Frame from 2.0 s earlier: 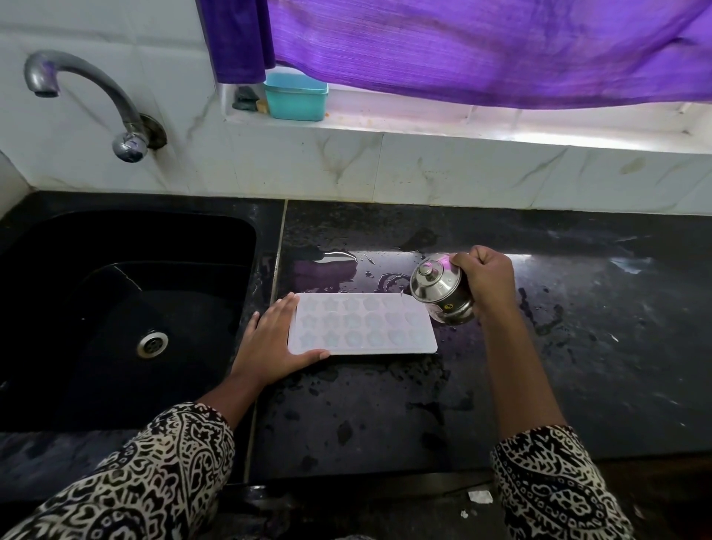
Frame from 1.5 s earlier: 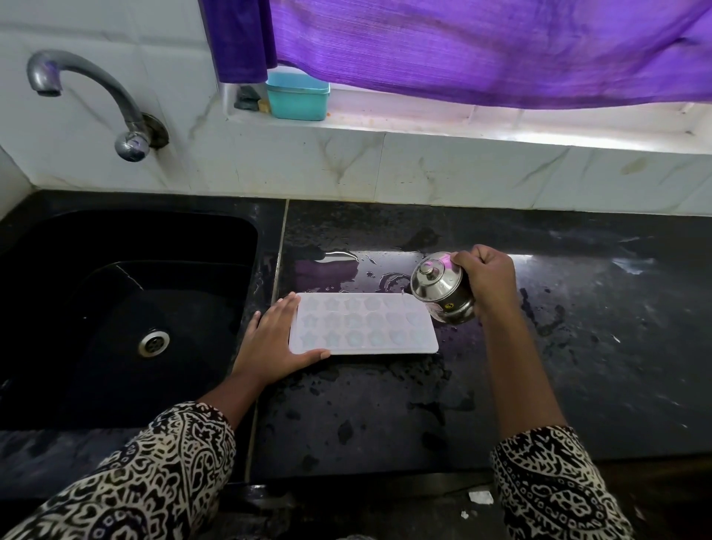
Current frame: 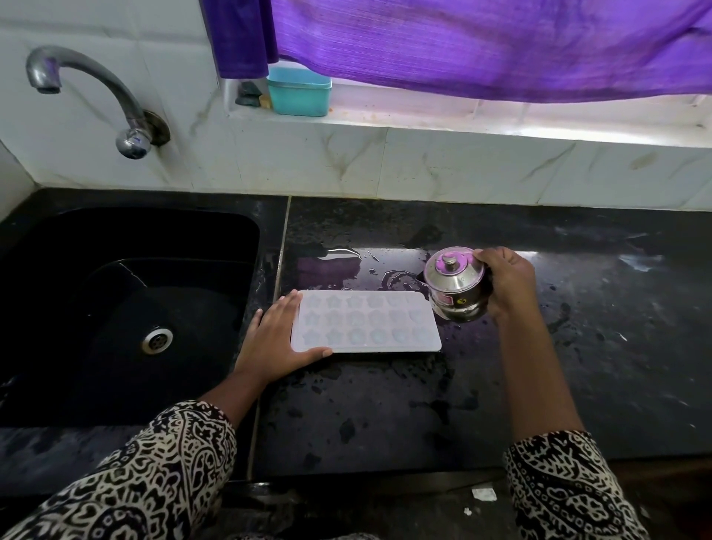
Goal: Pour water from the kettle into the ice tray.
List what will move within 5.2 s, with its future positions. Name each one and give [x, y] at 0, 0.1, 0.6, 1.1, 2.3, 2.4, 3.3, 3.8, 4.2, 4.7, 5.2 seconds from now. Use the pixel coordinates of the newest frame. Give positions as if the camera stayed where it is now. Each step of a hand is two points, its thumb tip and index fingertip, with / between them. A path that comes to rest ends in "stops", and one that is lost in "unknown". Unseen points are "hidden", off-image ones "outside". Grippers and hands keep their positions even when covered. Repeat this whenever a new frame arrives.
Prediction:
small steel kettle with lid: [456, 283] [461, 285] [469, 292] [469, 292] [472, 288] [472, 288] [474, 287] [472, 286] [463, 276] [393, 276] [360, 290]
right hand: [473, 255]/[488, 263] [478, 256]/[492, 264] [482, 261]/[496, 272] [479, 263]/[491, 273] [482, 261]/[495, 268] [483, 261]/[498, 268] [485, 260]/[497, 267] [484, 259]/[500, 267] [482, 248]/[492, 253] [407, 247]/[421, 254] [370, 260]/[389, 268]

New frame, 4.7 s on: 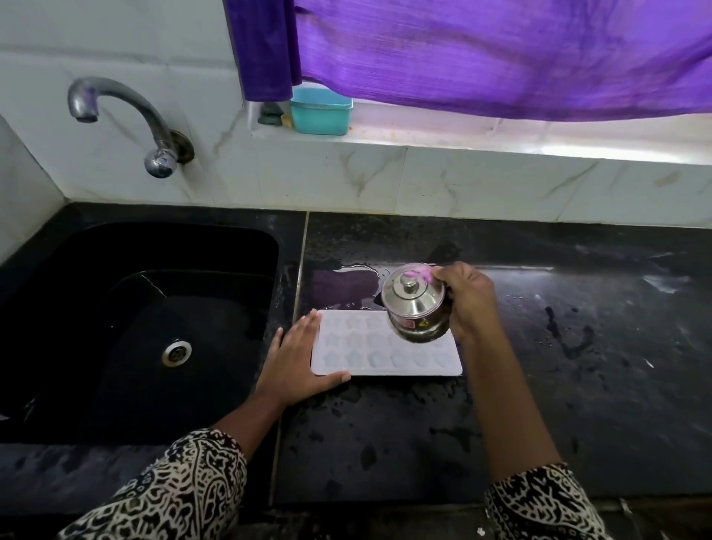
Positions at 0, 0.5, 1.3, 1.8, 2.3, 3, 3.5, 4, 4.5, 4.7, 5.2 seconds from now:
small steel kettle with lid: [416, 302] [383, 315] [373, 315] [373, 314] [375, 315] [375, 311] [373, 311] [390, 307] [401, 318] stops
right hand: [430, 273]/[445, 282] [392, 285]/[412, 295] [378, 285]/[398, 295] [377, 281]/[395, 292] [379, 280]/[395, 292] [381, 277]/[401, 288] [378, 276]/[398, 288] [404, 276]/[421, 288] [406, 286]/[419, 296] stops

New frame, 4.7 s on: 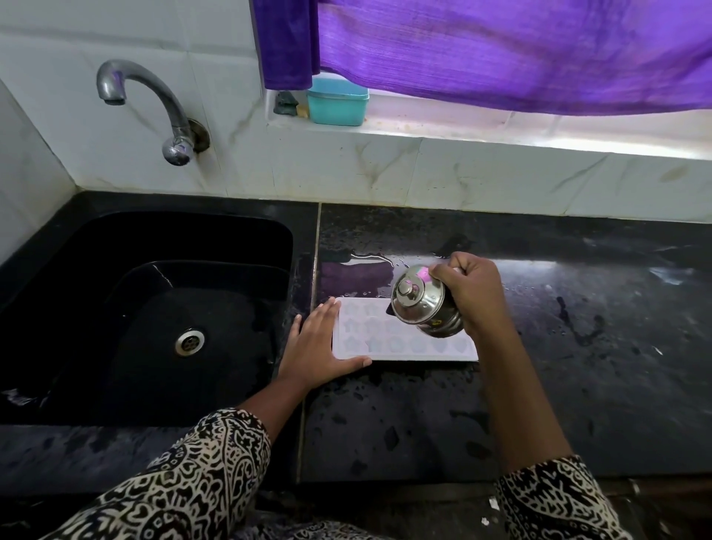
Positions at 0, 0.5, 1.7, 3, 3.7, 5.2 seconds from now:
small steel kettle with lid: [426, 301] [428, 299] [432, 300] [453, 307] stops
right hand: [431, 269]/[445, 279] [432, 266]/[445, 278] [438, 266]/[457, 278] [465, 276]/[485, 289] [451, 276]/[476, 285] [451, 268]/[474, 280]

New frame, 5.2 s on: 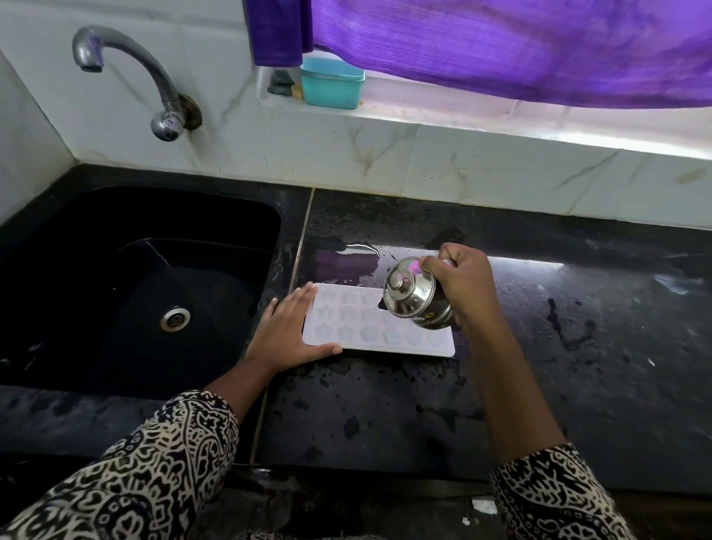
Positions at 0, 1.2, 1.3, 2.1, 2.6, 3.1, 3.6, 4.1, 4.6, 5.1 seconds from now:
small steel kettle with lid: [418, 293] [419, 293] [418, 292] [447, 298] stops
right hand: [424, 257]/[443, 271] [424, 257]/[446, 270] [424, 255]/[444, 269] [460, 269]/[479, 281] [455, 271]/[477, 287] [451, 267]/[477, 284] stops

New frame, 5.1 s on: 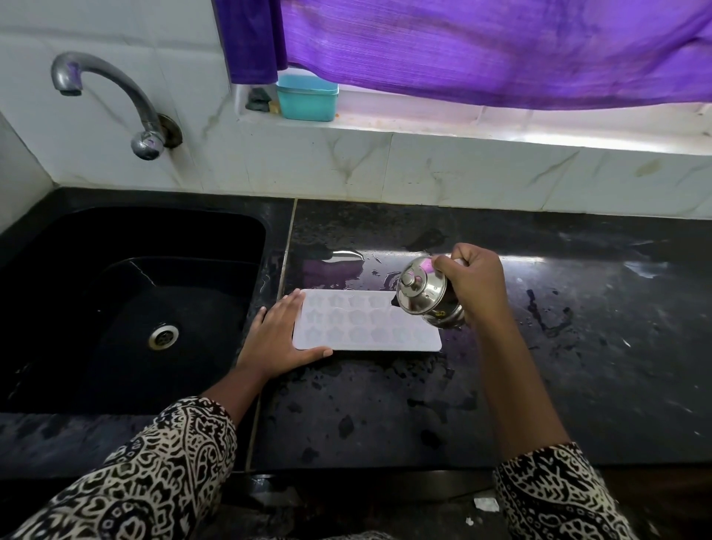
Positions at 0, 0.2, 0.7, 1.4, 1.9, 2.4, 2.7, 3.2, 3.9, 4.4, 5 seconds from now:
small steel kettle with lid: [431, 292] [430, 291] [432, 291] [450, 300] [455, 306] [451, 305] stops
right hand: [434, 260]/[458, 272] [433, 258]/[457, 270] [440, 259]/[464, 269] [463, 271]/[483, 283] [464, 280]/[482, 289] [456, 277]/[477, 289] [456, 277]/[477, 290] [453, 277]/[476, 289] stops

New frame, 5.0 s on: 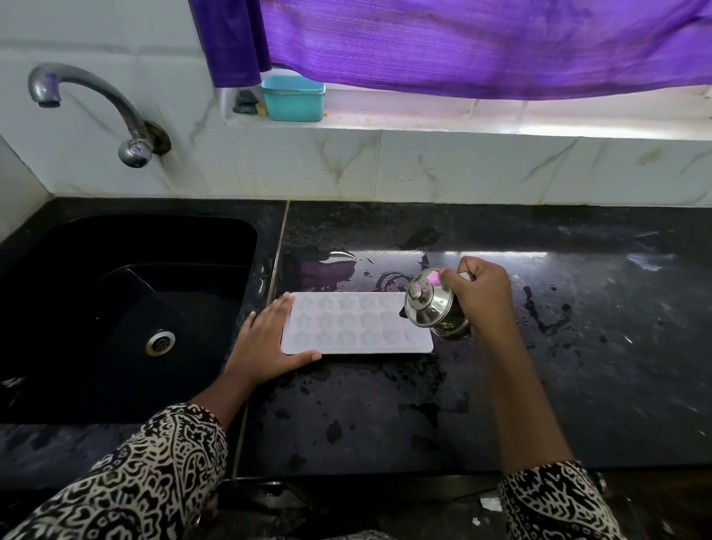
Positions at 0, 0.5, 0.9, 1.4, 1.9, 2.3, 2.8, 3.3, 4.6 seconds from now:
small steel kettle with lid: [436, 303] [435, 302] [434, 300] [459, 302] [465, 307] [464, 303] stops
right hand: [439, 272]/[460, 288] [438, 271]/[462, 285] [437, 270]/[455, 286] [475, 273]/[491, 286] [479, 277]/[493, 291] [473, 276]/[493, 290] [466, 272]/[488, 286] [465, 269]/[483, 281] [468, 266]/[482, 277]

